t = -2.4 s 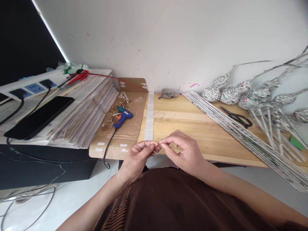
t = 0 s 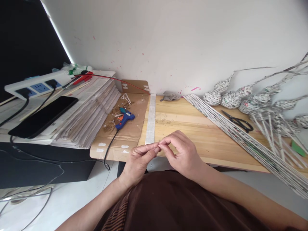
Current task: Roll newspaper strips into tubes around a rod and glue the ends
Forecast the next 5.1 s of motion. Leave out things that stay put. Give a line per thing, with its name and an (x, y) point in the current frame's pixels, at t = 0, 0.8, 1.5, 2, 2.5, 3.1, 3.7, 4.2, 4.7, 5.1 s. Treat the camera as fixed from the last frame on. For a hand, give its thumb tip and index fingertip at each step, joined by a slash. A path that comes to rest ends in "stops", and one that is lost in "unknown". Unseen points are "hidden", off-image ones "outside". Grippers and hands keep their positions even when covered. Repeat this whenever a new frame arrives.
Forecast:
long newspaper strip with reddish print: (151, 119) (151, 119) (151, 119) (151, 119) (151, 119) (151, 119) (161, 111) (158, 115) (163, 125) (172, 113)
left hand: (158, 150)/(160, 144) (144, 144)/(146, 151) (142, 154)/(144, 159) (149, 133)/(154, 124) (165, 104)/(168, 104) (168, 101)/(165, 101) (150, 128)/(156, 120) (155, 127)/(159, 122) (159, 117)/(155, 114) (154, 112)/(150, 113)
right hand: (164, 145)/(163, 147) (166, 159)/(169, 161) (164, 158)/(168, 164) (170, 105)/(168, 102) (173, 101)/(171, 98) (173, 99)/(172, 98) (161, 102)/(166, 106) (157, 114)/(156, 122) (159, 115)/(161, 117) (163, 111)/(162, 112)

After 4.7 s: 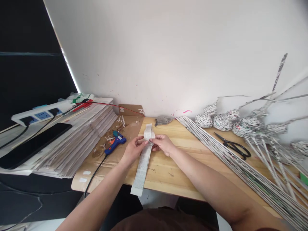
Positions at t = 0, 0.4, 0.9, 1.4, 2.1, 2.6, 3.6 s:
long newspaper strip with reddish print: (145, 154) (156, 141) (161, 122) (164, 114) (161, 124) (160, 124) (151, 117)
newspaper strip with greenish print: hidden hidden hidden (136, 171) (133, 160) (139, 154) (139, 154)
left hand: (148, 142)/(146, 138) (144, 137)/(141, 137) (142, 140)/(141, 135) (144, 139)/(143, 132) (143, 132)/(144, 129) (155, 131)/(153, 132) (143, 108)/(143, 111)
right hand: (149, 140)/(151, 141) (154, 135)/(153, 136) (161, 130)/(160, 126) (164, 127)/(162, 121) (165, 127)/(164, 122) (164, 127)/(160, 126) (159, 133)/(157, 134)

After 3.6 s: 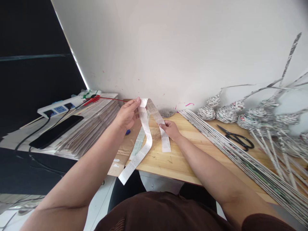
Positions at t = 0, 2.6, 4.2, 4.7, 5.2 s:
long newspaper strip with reddish print: (147, 106) (161, 149) (147, 156) (151, 149) (154, 152)
left hand: (142, 98)/(143, 102) (156, 189)/(158, 190) (142, 125)/(144, 119) (147, 105)/(150, 103) (155, 120)/(159, 118)
right hand: (160, 124)/(158, 125) (161, 118)/(161, 115) unknown

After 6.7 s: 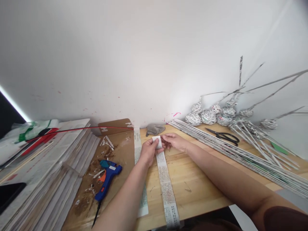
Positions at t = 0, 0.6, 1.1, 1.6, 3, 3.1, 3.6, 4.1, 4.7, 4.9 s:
left hand: (160, 138)/(162, 137) (162, 139)/(163, 140) (162, 139)/(163, 140) (163, 139)/(164, 141) (164, 141)/(165, 141) (164, 140)/(165, 142) (164, 140)/(165, 143) (168, 143)/(166, 144) stops

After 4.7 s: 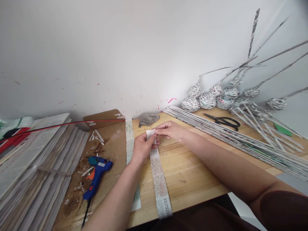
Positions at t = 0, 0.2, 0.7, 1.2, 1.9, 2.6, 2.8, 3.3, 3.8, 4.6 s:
left hand: (158, 133)/(158, 135) (159, 135)/(159, 135) (158, 134)/(158, 135) (154, 131)/(154, 131) (155, 132)/(153, 130) (155, 132)/(154, 129) (145, 129)/(150, 131) (148, 130)/(147, 131) (144, 130)/(147, 134) (157, 134)/(157, 131)
right hand: (155, 131)/(152, 132) (154, 131)/(154, 132) (153, 130)/(155, 132) stops

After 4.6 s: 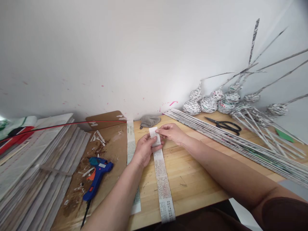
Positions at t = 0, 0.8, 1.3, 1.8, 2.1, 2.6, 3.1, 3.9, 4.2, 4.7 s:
left hand: (158, 137)/(158, 133) (157, 135)/(157, 132) (154, 134)/(155, 133) (153, 132)/(154, 132) stops
right hand: (156, 131)/(158, 134) (155, 135)/(155, 137) (156, 135)/(156, 137) (154, 139)/(156, 139) (156, 136)/(155, 138) (156, 137)/(155, 139) (154, 138)/(156, 140) (155, 141)/(157, 142) stops

